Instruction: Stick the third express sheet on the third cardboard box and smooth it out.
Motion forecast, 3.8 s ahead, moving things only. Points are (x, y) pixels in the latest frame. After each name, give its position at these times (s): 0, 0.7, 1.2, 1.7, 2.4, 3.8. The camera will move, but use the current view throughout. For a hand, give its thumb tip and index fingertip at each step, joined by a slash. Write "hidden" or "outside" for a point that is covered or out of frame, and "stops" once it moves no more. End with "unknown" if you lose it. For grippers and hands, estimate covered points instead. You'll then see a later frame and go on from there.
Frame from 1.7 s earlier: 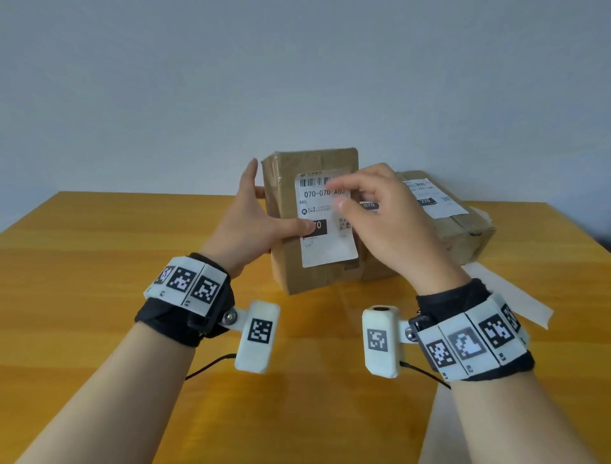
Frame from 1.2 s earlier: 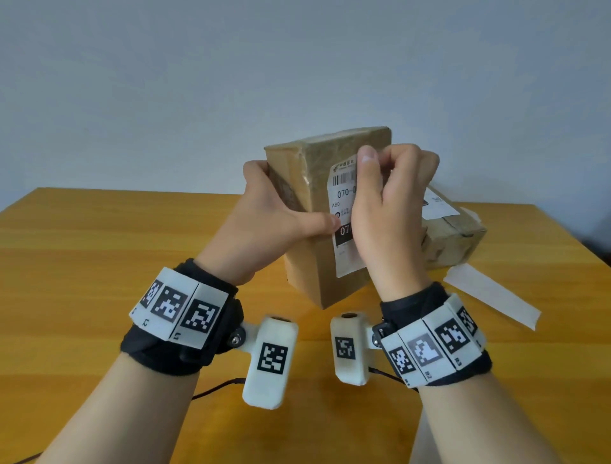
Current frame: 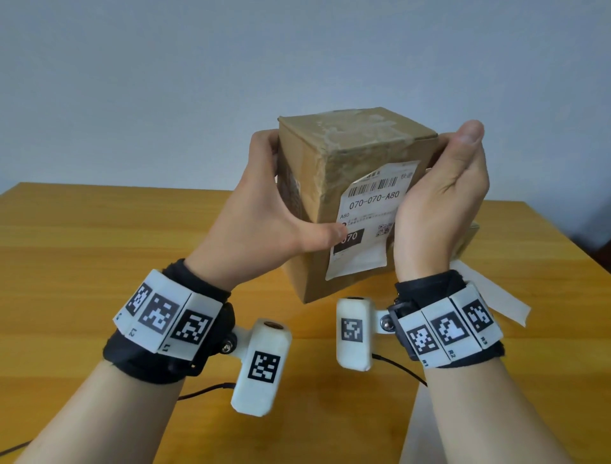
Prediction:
small cardboard box with white print: (351, 199) (349, 203) (350, 199) (319, 198) (315, 197) (353, 188)
white express label: (369, 219) (360, 222) (367, 231) (328, 226) (318, 231) (373, 208)
left hand: (341, 227)/(294, 149) (359, 228)/(304, 142) (354, 241)/(308, 146) (325, 220)/(292, 127) (316, 205)/(308, 139) (334, 201)/(291, 131)
right hand: (475, 131)/(427, 151) (416, 126)/(417, 132) (482, 132)/(431, 149) (449, 136)/(411, 136) (322, 159)/(358, 150) (442, 135)/(441, 162)

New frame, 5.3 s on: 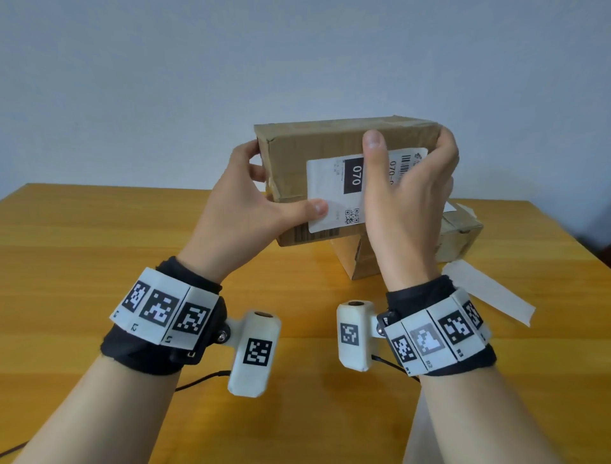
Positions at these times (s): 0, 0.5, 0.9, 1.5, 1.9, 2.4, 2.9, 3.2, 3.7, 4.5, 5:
small cardboard box with white print: (346, 178) (359, 185) (350, 183) (341, 184) (351, 193) (350, 193) (343, 193) (338, 188) (329, 182) (293, 156) (345, 208)
white express label: (361, 189) (376, 199) (364, 202) (355, 201) (358, 206) (362, 211) (358, 210) (352, 197) (338, 195) (305, 170) (354, 223)
left hand: (322, 200)/(270, 141) (342, 202)/(290, 136) (324, 198)/(284, 126) (311, 194)/(286, 137) (332, 201)/(308, 151) (323, 206)/(304, 148) (309, 204)/(293, 152) (303, 190)/(292, 156) (293, 188)/(280, 137) (293, 185)/(218, 120) (348, 218)/(302, 143)
right hand: (376, 133)/(436, 126) (410, 130)/(441, 142) (430, 140)/(441, 161) (469, 140)/(433, 154) (393, 135)/(397, 144) (453, 143)/(438, 151) (480, 149)/(458, 150) (424, 139)/(415, 148) (414, 136)/(407, 135) (362, 154)/(361, 174) (369, 139)/(397, 156)

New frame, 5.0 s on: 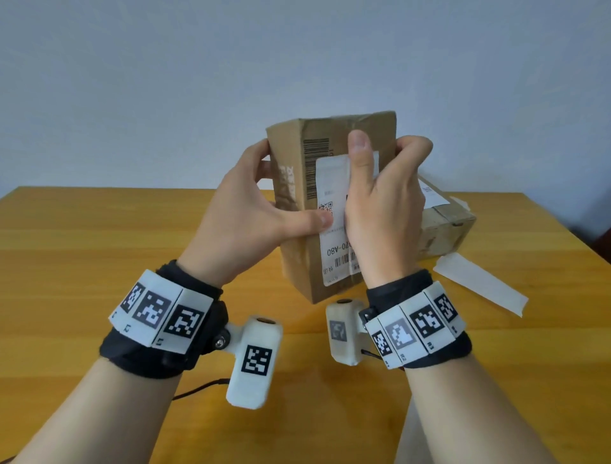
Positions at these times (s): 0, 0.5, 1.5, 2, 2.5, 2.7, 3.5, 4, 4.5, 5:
small cardboard box with white print: (334, 203) (337, 201) (326, 211) (301, 194) (315, 160) (314, 164) (352, 200) (343, 197) (311, 181) (318, 165)
white express label: (344, 218) (343, 221) (334, 239) (299, 231) (314, 186) (315, 174) (349, 207) (352, 212) (312, 181) (318, 165)
left hand: (337, 213)/(291, 139) (324, 214)/(299, 131) (323, 235)/(300, 135) (296, 223)/(279, 125) (286, 176)/(239, 132) (284, 161)/(247, 147) (328, 196)/(288, 180) (321, 202)/(287, 165) (273, 155)/(274, 154) (272, 174)/(253, 137)
right hand: (355, 134)/(385, 150) (424, 133)/(405, 155) (412, 130)/(391, 160) (318, 150)/(337, 131) (416, 121)/(383, 139) (395, 116)/(402, 127) (410, 127)/(422, 148) (464, 131)/(437, 155) (370, 127)/(369, 141) (376, 132)/(385, 136)

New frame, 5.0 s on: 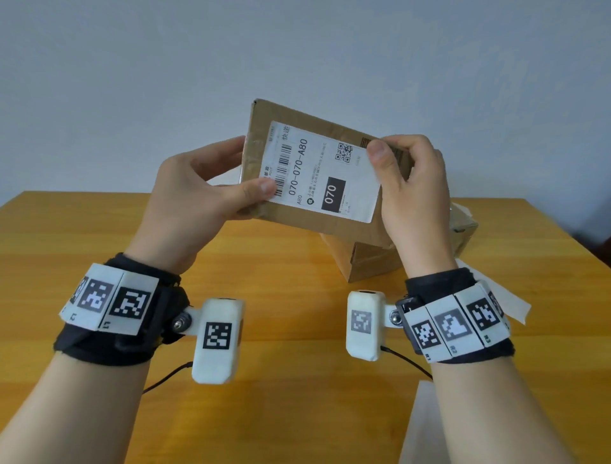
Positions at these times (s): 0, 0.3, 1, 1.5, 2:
small cardboard box with white print: (320, 172) (291, 161) (277, 245) (287, 241) (267, 233)
white express label: (320, 172) (291, 158) (281, 224) (290, 220) (270, 212)
taller labeled cardboard box: (366, 251) (366, 251) (366, 251) (361, 227) (340, 230)
worn taped labeled cardboard box: (460, 229) (460, 229) (460, 229) (422, 213) (404, 229)
left hand: (274, 181)/(256, 144) (226, 147)/(221, 142) (264, 227)/(261, 205) (283, 243)/(280, 218) (251, 236)/(258, 210)
right hand: (378, 140)/(387, 144) (364, 153)/(361, 157) (304, 239)/(308, 248) (401, 207)/(415, 211) (393, 230)/(411, 220)

